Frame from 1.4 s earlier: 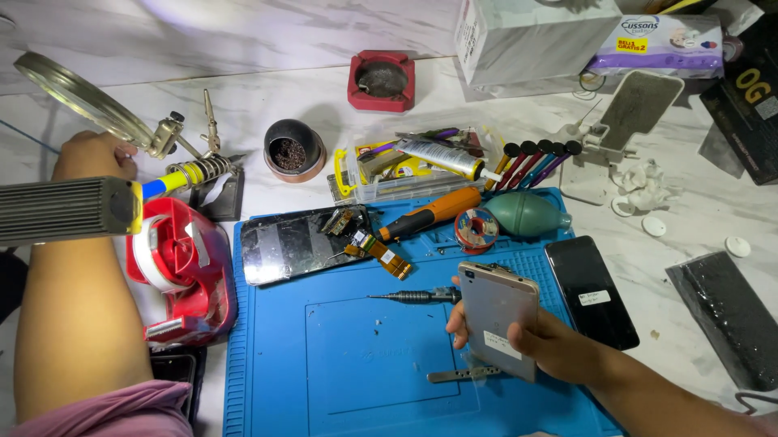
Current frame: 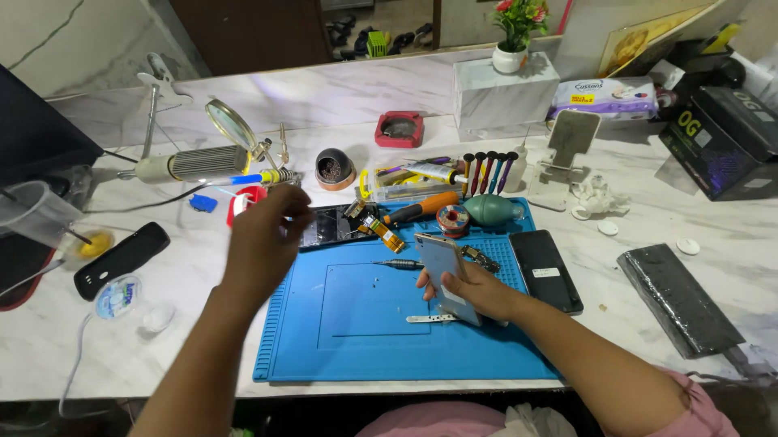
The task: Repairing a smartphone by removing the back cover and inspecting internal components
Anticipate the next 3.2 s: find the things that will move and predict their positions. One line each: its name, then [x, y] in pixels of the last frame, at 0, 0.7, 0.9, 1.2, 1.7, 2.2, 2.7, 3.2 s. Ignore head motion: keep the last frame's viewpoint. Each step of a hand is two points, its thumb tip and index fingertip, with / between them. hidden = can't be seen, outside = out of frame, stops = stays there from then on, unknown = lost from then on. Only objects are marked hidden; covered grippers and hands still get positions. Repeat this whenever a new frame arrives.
silver smartphone with white label: [447, 278] [448, 259] [465, 251] [449, 254] [442, 257] [439, 257] [448, 256] [451, 251]
left hand: [308, 218]/[305, 202] [396, 230]/[399, 230] [393, 229]/[397, 233] [404, 246]/[402, 249] [406, 250]/[393, 258] [408, 250]/[395, 258] [409, 249]/[396, 260] [399, 233]/[393, 250]
right hand: [442, 272]/[422, 284] [443, 244]/[420, 266] [469, 248]/[448, 256] [436, 283]/[447, 219] [419, 288]/[445, 225] [414, 286]/[443, 225] [422, 282]/[463, 224] [424, 275]/[466, 221]

